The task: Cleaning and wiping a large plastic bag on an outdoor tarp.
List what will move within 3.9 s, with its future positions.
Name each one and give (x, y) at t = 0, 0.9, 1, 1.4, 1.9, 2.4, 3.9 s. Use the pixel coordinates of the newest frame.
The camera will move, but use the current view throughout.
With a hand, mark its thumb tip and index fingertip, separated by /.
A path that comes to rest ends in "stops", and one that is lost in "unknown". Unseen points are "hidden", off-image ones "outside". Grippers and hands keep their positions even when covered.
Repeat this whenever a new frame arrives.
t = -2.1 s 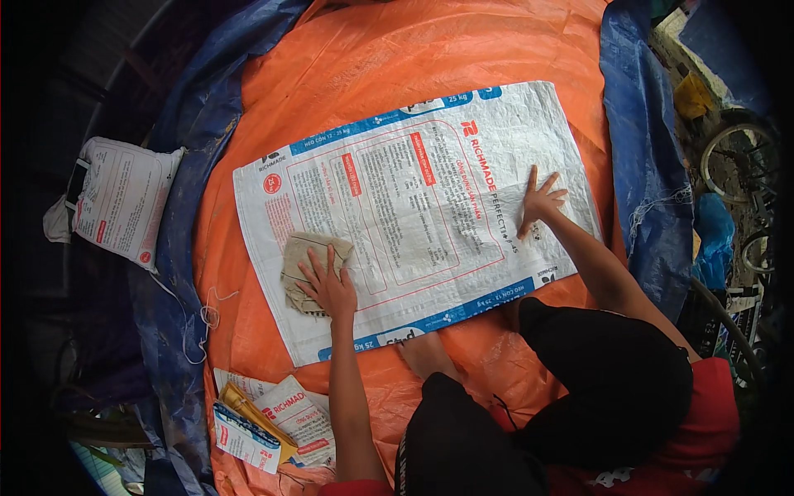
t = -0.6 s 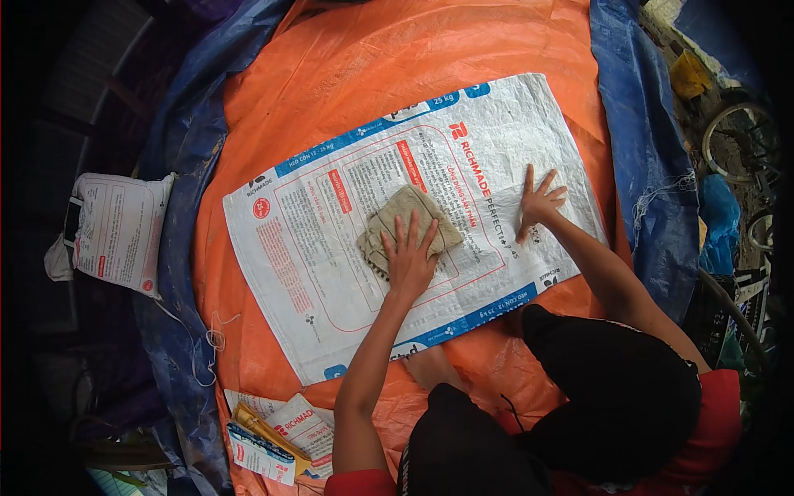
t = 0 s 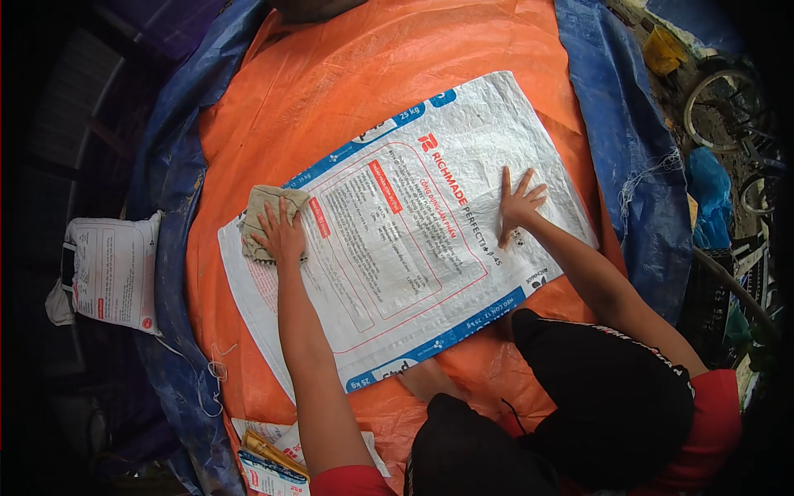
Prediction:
folded beige wiping cloth: (273, 223) (409, 255) (379, 256) (277, 318) (408, 282) (327, 293) (303, 360)
left hand: (298, 213)/(282, 197) (439, 277)/(436, 245) (410, 273)/(398, 241) (302, 319)/(279, 301) (436, 306)/(432, 273) (349, 297)/(330, 270) (329, 359)/(300, 345)

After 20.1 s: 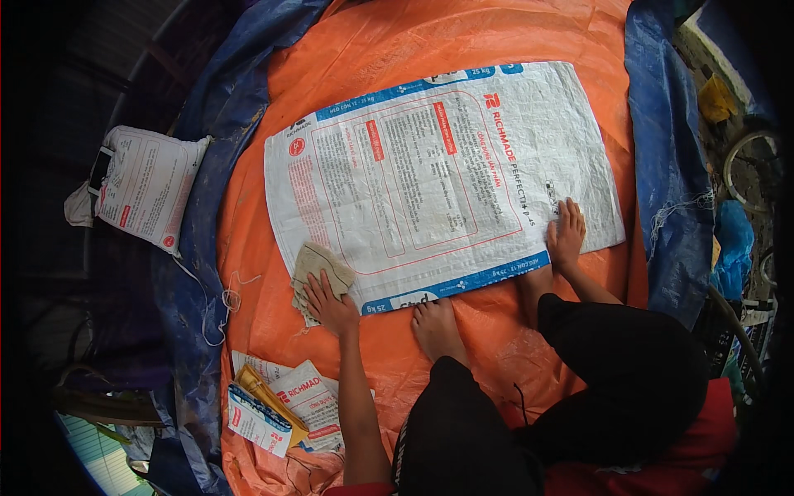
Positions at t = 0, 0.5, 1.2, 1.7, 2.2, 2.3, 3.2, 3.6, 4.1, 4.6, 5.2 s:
folded beige wiping cloth: hidden hidden (323, 278) (332, 275) (342, 271) (415, 255) (322, 282) (475, 242) (376, 207) (332, 254) (463, 192)

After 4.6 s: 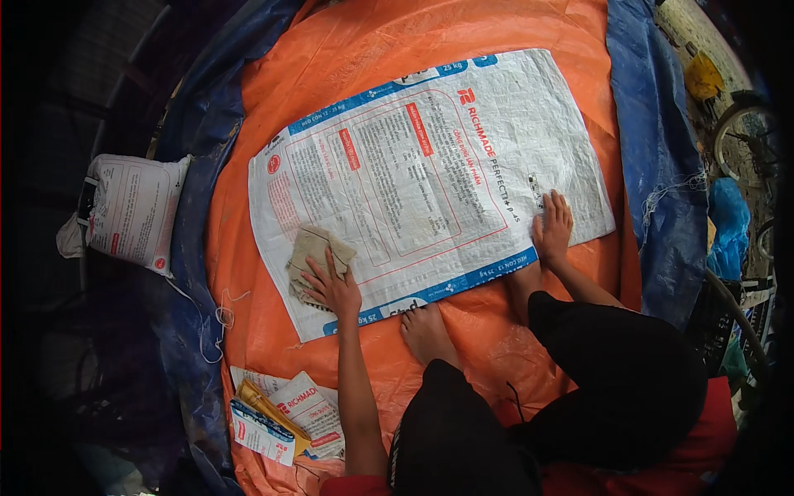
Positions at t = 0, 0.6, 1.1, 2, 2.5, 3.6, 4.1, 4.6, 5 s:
folded beige wiping cloth: (319, 263) (446, 192) (299, 222) (299, 230) (299, 235) (395, 229) (377, 177) (289, 220) (288, 221)
left hand: (349, 269)/(328, 246) (461, 219)/(476, 186) (317, 232)/(305, 202) unknown

